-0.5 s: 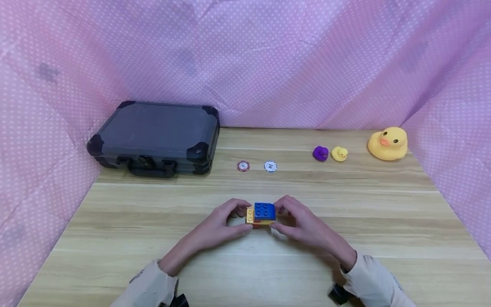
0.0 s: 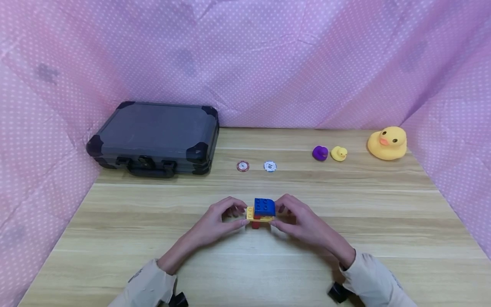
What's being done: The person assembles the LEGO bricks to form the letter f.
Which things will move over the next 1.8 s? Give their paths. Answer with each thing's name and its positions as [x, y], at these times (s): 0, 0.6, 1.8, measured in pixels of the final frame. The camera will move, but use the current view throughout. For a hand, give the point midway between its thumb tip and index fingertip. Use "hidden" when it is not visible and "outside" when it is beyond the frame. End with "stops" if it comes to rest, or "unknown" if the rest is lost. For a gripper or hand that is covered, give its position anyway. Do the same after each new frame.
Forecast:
blue, yellow and red LEGO assembly: [260, 212] [260, 201] [259, 196]
left hand: [245, 216] [247, 205] [246, 199]
right hand: [271, 220] [268, 207] [268, 200]

